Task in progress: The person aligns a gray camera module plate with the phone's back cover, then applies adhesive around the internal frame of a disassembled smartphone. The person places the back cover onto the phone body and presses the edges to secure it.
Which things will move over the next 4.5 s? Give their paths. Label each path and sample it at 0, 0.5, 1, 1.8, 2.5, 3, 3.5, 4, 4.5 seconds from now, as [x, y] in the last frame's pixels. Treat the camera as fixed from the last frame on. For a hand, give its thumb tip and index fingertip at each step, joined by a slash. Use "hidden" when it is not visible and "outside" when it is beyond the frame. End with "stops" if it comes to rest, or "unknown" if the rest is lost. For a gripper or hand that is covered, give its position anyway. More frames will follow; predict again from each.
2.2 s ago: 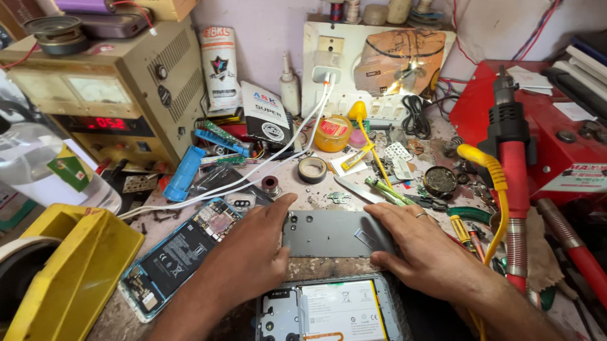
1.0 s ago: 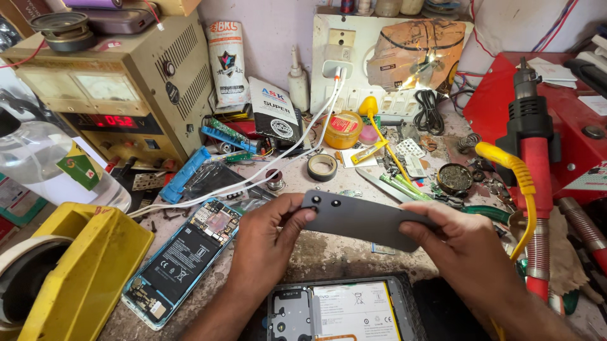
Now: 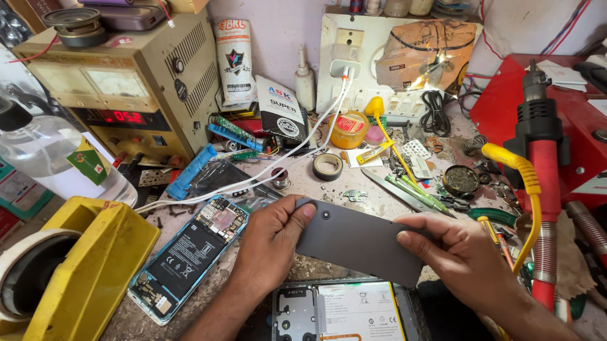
left hand: [312, 207]/[316, 222] [301, 217]/[293, 168] [312, 219]/[309, 194] [278, 207]/[286, 202] [304, 203]/[298, 213] [304, 205]/[283, 232] [306, 217]/[305, 201] [297, 208]/[294, 200] [307, 216]/[302, 194]

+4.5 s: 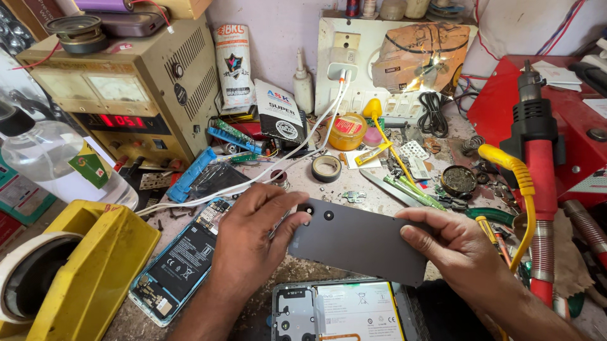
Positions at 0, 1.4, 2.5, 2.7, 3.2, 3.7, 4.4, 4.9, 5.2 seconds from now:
phone back cover, pale blue outside and gray inside: [358, 242] [361, 248] [371, 278] [373, 274] [370, 261] [373, 254] [379, 242] [378, 233] [369, 239]
left hand: [306, 218]/[301, 196] [311, 227]/[303, 220] [301, 229]/[277, 253] [304, 236]/[288, 238] [293, 213]/[274, 223] [298, 215]/[278, 226] [286, 215]/[290, 222] [272, 197]/[261, 171] [312, 212]/[304, 201]
right hand: [406, 233]/[394, 224] [406, 241]/[397, 229] [417, 243]/[404, 239] [414, 243]/[403, 240] [418, 236]/[402, 231] [421, 230]/[406, 224] [420, 218]/[410, 213] [427, 215]/[417, 212] [416, 227]/[407, 217]

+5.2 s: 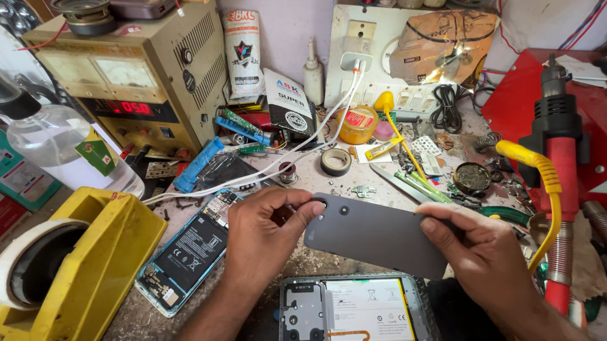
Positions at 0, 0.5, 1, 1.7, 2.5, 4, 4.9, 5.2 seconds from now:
phone back cover, pale blue outside and gray inside: [377, 235] [375, 240] [387, 220] [378, 229] [371, 238] [391, 219] [361, 310] [363, 311]
left hand: [320, 205]/[311, 194] [308, 211]/[303, 211] [266, 198]/[265, 206] [315, 216]/[311, 219] [307, 199]/[306, 202] [344, 276]/[329, 167] outside/[295, 264] outside/[292, 275]
right hand: [425, 224]/[416, 214] [424, 229]/[416, 219] [442, 212]/[432, 203] [432, 223]/[421, 212] [421, 233]/[414, 219] [431, 265]/[445, 261] outside/[395, 316] outside/[393, 317]

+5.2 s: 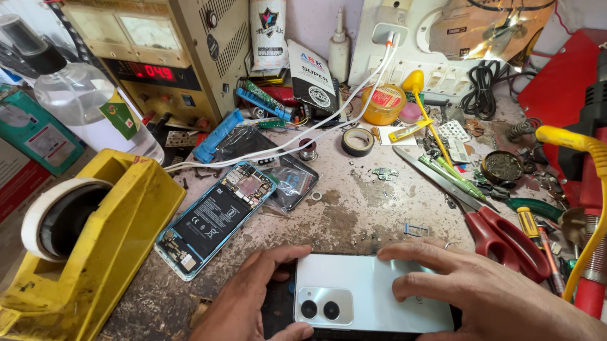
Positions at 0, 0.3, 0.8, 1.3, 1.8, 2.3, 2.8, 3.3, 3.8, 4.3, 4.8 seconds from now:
phone back cover, pale blue outside and gray inside: [372, 293] [368, 293] [365, 291] [361, 291] [360, 290] [351, 287] [347, 284] [287, 236] [308, 222] [295, 219] [295, 219]
black adhesive tube: hidden hidden hidden hidden hidden hidden hidden hidden hidden [408, 276] [414, 218]
left hand: [310, 326]/[303, 252] [310, 327]/[308, 252] [304, 325]/[300, 263] [299, 315]/[294, 243] [297, 307]/[298, 249] [290, 291]/[293, 246] [284, 285]/[283, 246] [265, 263]/[254, 224] [286, 270]/[253, 219] [363, 305]/[332, 236] [385, 176]/[380, 176]
right hand: outside/[402, 301] [429, 340]/[399, 300] [428, 307]/[413, 282] [416, 309]/[398, 273] [421, 306]/[400, 275] [411, 329]/[385, 262] [404, 336]/[375, 247] outside [583, 297]/[596, 264] [425, 302]/[407, 240] [418, 208]/[398, 203]

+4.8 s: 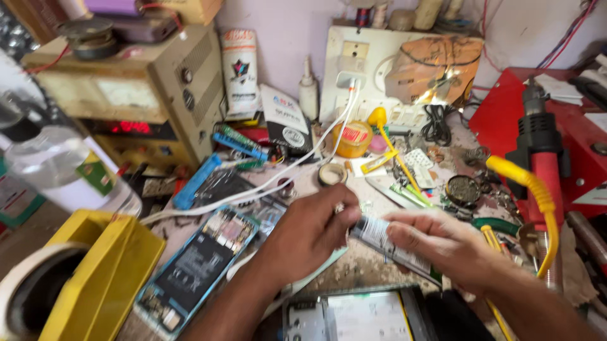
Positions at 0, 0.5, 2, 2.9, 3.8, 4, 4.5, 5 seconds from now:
black adhesive tube: [394, 244] [391, 249] [366, 216] [367, 233] [378, 241] [394, 248] [370, 231] [345, 218]
small black tube cap: hidden hidden [340, 184] [356, 215] [361, 204] [353, 207] [355, 191] [384, 200]
left hand: [362, 208]/[358, 208] [357, 220]/[341, 232] [365, 230]/[360, 220] [373, 250]/[375, 237] [388, 262]/[385, 232] [384, 271]/[381, 234] [383, 247]/[370, 225] [360, 233]/[349, 197]
right hand: [396, 233]/[377, 230] [382, 273]/[372, 241] [378, 249]/[380, 237] [383, 245]/[384, 248] [388, 251]/[370, 234] [405, 253]/[379, 234] [409, 237]/[386, 229] [414, 228]/[391, 198]

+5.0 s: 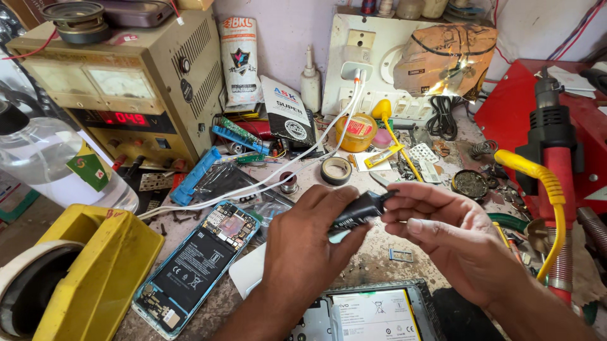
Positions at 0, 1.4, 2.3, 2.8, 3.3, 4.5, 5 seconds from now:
black adhesive tube: [349, 214] [309, 172] [405, 264] [378, 253] [374, 247] [360, 234] [377, 235]
small black tube cap: [389, 195] [359, 238] hidden hidden hidden hidden hidden
left hand: [364, 229]/[353, 192] [316, 186]/[310, 152] [365, 275]/[354, 245] [350, 255]/[338, 248] [357, 260]/[336, 230] [369, 267]/[359, 253] [387, 281]/[379, 259]
right hand: [419, 224]/[395, 193] outside/[406, 282] [413, 284]/[393, 242] [432, 255]/[387, 221] [408, 253]/[388, 251] [394, 319]/[386, 278] [402, 300]/[404, 273]

